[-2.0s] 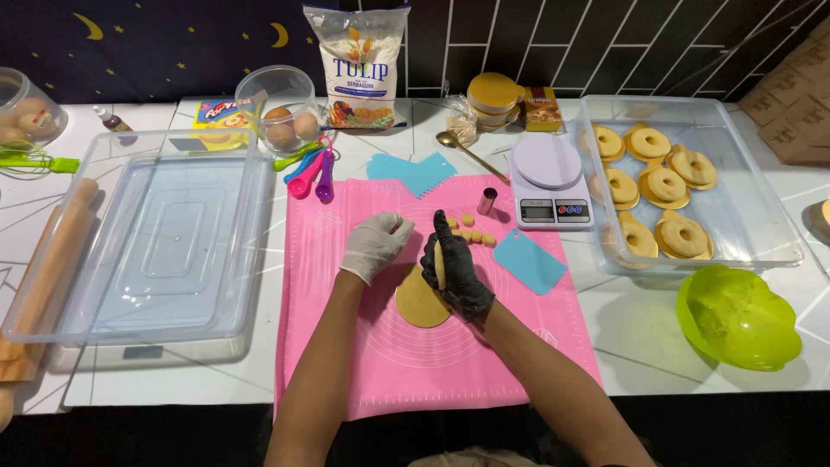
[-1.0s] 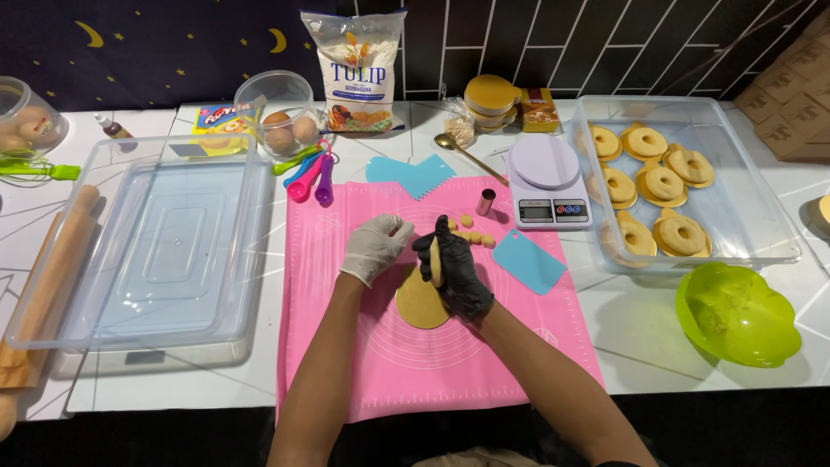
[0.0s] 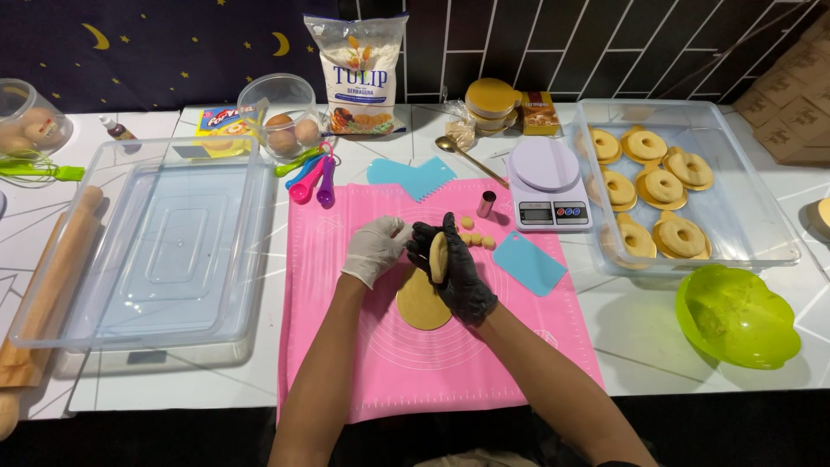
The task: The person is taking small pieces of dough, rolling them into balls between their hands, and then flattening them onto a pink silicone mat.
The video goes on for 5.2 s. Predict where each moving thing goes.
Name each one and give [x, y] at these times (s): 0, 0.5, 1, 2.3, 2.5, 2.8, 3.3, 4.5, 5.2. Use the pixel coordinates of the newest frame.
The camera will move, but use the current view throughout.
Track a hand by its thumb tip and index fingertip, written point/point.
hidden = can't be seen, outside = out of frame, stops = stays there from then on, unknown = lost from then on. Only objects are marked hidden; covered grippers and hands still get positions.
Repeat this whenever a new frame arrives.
yellow lump of dough: [438, 257] [439, 266] [409, 251] [419, 255] [426, 255] [436, 260] [433, 264] [420, 232] [403, 240]
left hand: [410, 231]/[405, 237] [410, 230]/[403, 239] [401, 240]/[398, 243] [410, 237]/[404, 235] [412, 235]/[407, 236] [411, 231]/[406, 234] [412, 230]/[403, 241] [398, 204]/[424, 200] [368, 208]/[394, 232]
right hand: [447, 215]/[416, 219] [444, 217]/[418, 254] [443, 238]/[467, 235] [444, 212]/[442, 231] [427, 219]/[442, 240] [442, 230]/[443, 232] [440, 235]/[450, 240] [413, 222]/[418, 210] [415, 230]/[413, 216]

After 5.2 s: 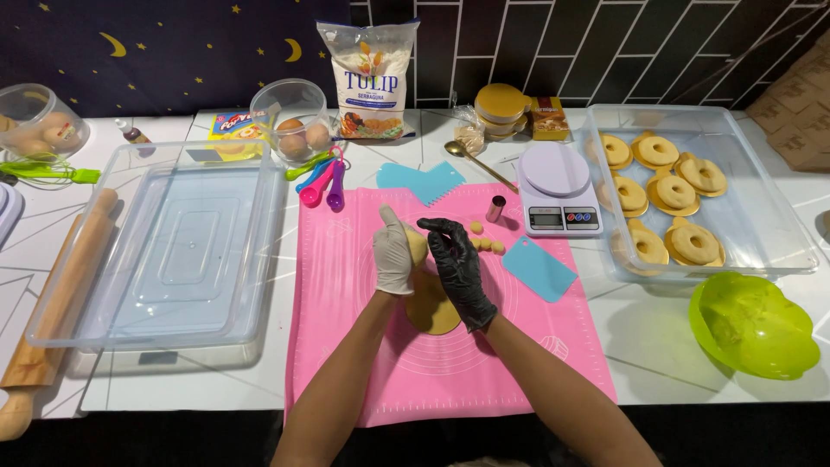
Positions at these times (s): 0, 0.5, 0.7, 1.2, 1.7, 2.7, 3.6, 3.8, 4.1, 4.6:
yellow lump of dough: [414, 244] [422, 225] [416, 230] [407, 239] [401, 240] [395, 229] [396, 235] [401, 238] [412, 221] [393, 241]
left hand: [380, 212]/[405, 235] [382, 209]/[414, 203] [382, 204]/[415, 195] [370, 213]/[421, 215] [366, 214]/[398, 226] [379, 206]/[406, 198] [377, 205]/[401, 206] [383, 209]/[407, 215] [392, 208]/[412, 199] [377, 211]/[407, 223]
right hand: [427, 234]/[425, 220] [426, 234]/[439, 209] [423, 238]/[432, 216] [440, 229]/[449, 211] [445, 228]/[445, 215] stops

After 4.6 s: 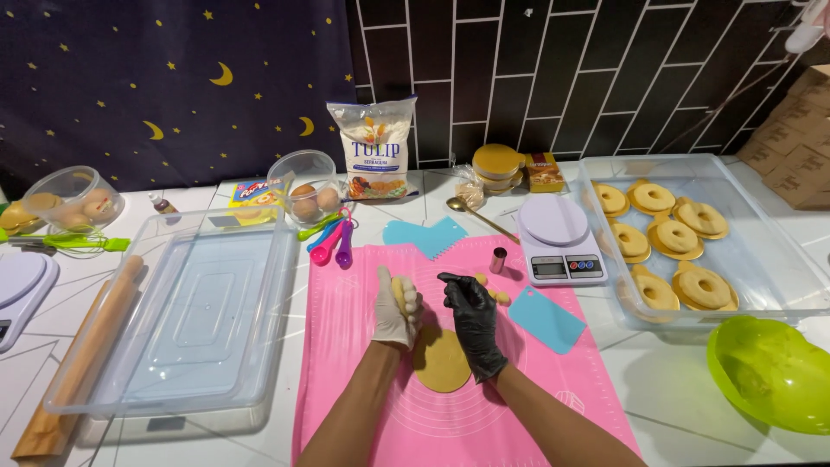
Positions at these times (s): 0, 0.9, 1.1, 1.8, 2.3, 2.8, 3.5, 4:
yellow lump of dough: [398, 296] [405, 289] [396, 292] [412, 280] [410, 283] [403, 293] [404, 277] [409, 275]
left hand: [381, 267]/[410, 279] [382, 263]/[412, 258] [381, 267]/[406, 278] [383, 262]/[417, 252] [383, 265]/[415, 259] [385, 266]/[410, 268] [382, 263]/[411, 254] [386, 258]/[411, 250]

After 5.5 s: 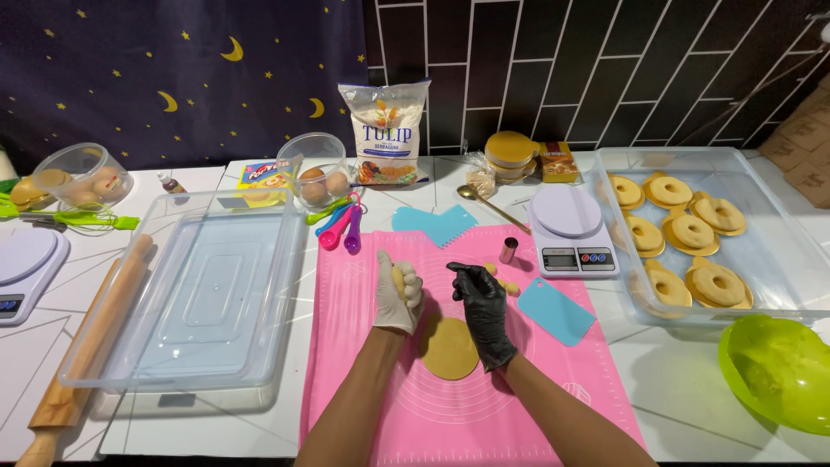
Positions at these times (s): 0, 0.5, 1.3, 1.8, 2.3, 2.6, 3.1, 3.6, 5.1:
yellow lump of dough: [398, 282] [413, 284] [400, 281] [407, 294] [408, 283] [418, 271] [402, 285] [404, 288] [405, 296]
left hand: [378, 254]/[409, 264] [385, 252]/[417, 253] [381, 255]/[407, 261] [386, 253]/[406, 275] [386, 252]/[411, 248] [398, 254]/[418, 248] [394, 252]/[408, 267] [395, 251]/[408, 270] [377, 259]/[398, 284]

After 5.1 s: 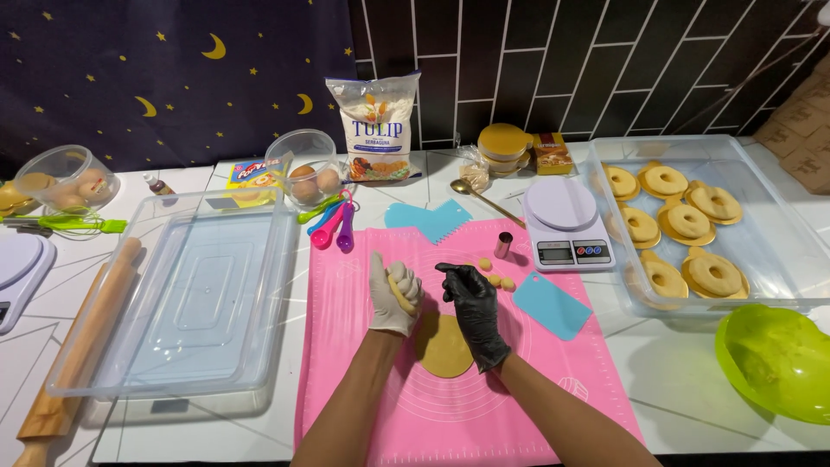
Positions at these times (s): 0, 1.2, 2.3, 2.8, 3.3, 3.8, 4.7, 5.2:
yellow lump of dough: [399, 293] [401, 272] [396, 263] [395, 287] [403, 277] [429, 279] [453, 280] [471, 307]
left hand: [370, 257]/[392, 282] [370, 247]/[396, 245] [379, 246]/[396, 235] [374, 246]/[396, 267] [379, 246]/[408, 231] [383, 251]/[416, 220] [372, 244]/[401, 244] [376, 242]/[405, 244]
right hand: [448, 274]/[444, 262] [448, 275]/[443, 262] [448, 274]/[444, 262] [448, 275]/[444, 263] [448, 276]/[445, 265] [462, 260]/[440, 252] [474, 252]/[437, 251] [480, 252]/[469, 299]

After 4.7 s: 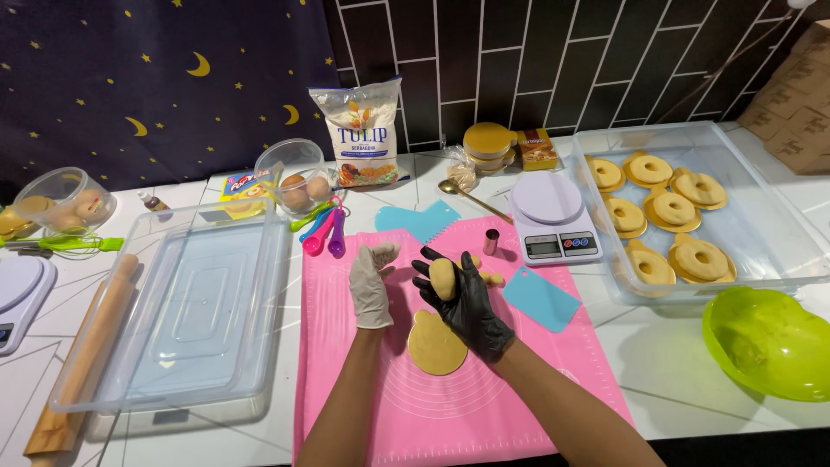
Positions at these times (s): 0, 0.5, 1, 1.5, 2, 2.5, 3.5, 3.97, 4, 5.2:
yellow lump of dough: [442, 279] [461, 304] [443, 288] [433, 281] [461, 299] [450, 307] [462, 310] [443, 292] [444, 294] [454, 295]
right hand: [461, 251]/[426, 251] [467, 251]/[458, 297] [457, 251]/[430, 252] [457, 263]/[444, 258] [454, 256]/[447, 285] [450, 257]/[436, 286] [459, 254]/[462, 293] [447, 257]/[425, 270] [446, 258]/[428, 274] [452, 257]/[447, 282]

